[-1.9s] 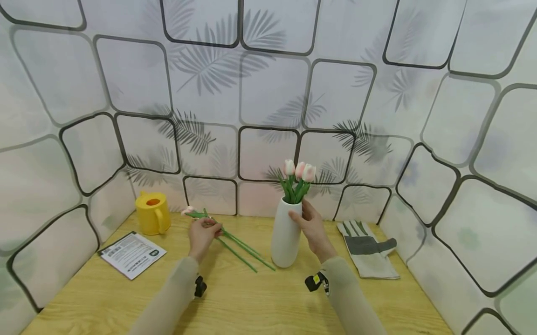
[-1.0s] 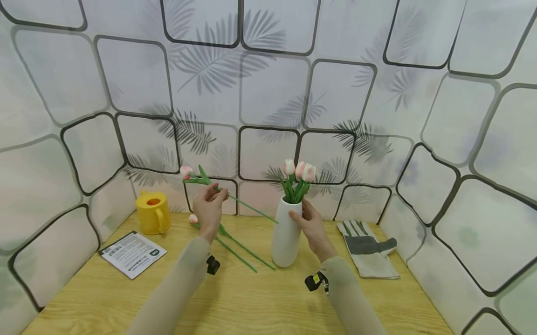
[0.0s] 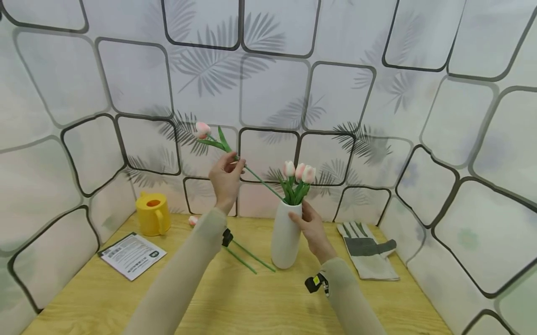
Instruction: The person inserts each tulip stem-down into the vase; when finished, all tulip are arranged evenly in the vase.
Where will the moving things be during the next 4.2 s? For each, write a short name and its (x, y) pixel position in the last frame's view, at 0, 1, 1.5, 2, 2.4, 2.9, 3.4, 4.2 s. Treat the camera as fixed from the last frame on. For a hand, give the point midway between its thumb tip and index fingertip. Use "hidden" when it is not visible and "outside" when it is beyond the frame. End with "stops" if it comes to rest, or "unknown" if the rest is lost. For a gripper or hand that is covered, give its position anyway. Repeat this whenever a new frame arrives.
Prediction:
pale pink tulip: (237, 159) (262, 165) (272, 172) (280, 181) (282, 183) (285, 187) stops
left hand: (241, 157) (269, 164) (277, 174) (282, 180) (283, 182) (282, 185) (286, 191) (284, 191)

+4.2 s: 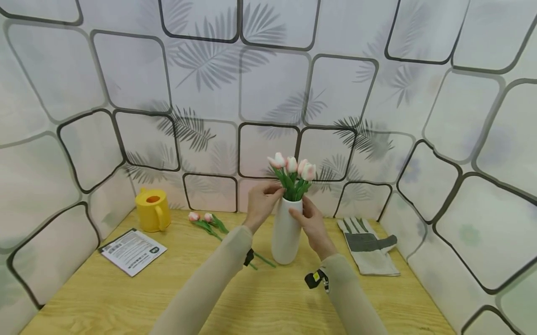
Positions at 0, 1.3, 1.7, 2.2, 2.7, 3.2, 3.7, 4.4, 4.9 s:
pink tulip: (221, 239) (221, 239) (221, 239) (221, 239) (220, 241) (217, 244) (215, 243) (216, 228) (220, 210)
left hand: (284, 187) (235, 219) (223, 225) (215, 233) (214, 236) (212, 237) (212, 236) (211, 220) (215, 200)

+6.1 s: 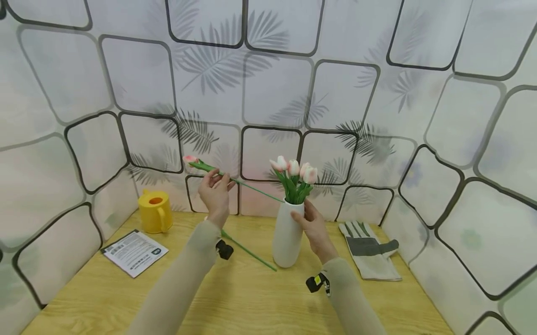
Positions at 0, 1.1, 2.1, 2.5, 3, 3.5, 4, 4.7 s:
pink tulip: (231, 179) (246, 160) (265, 162) (274, 172) (285, 186) (288, 189) stops
left hand: (225, 170) (251, 158) (270, 165) (277, 175) (285, 189) stops

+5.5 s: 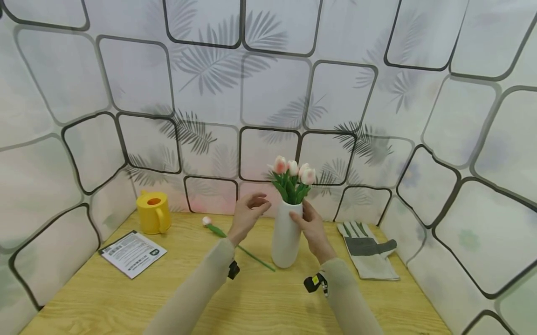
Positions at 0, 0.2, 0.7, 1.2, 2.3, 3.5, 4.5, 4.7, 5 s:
light pink tulip: (238, 246) (238, 246) (238, 246) (238, 246) (237, 242) (231, 209) (234, 180) (234, 176) (238, 167)
left hand: (269, 200) (261, 204) (243, 218) (231, 235) (229, 235) (226, 198) (229, 171) (231, 168) (238, 162)

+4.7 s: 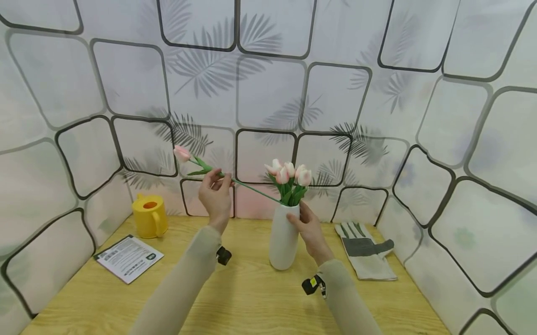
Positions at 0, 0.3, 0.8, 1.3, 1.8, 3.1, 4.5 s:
light pink tulip: (227, 178) (231, 169) (239, 164) (255, 165) (257, 171) (279, 189) (282, 194)
left hand: (228, 170) (234, 164) (243, 161) (259, 164) (263, 170) (281, 188) (282, 196)

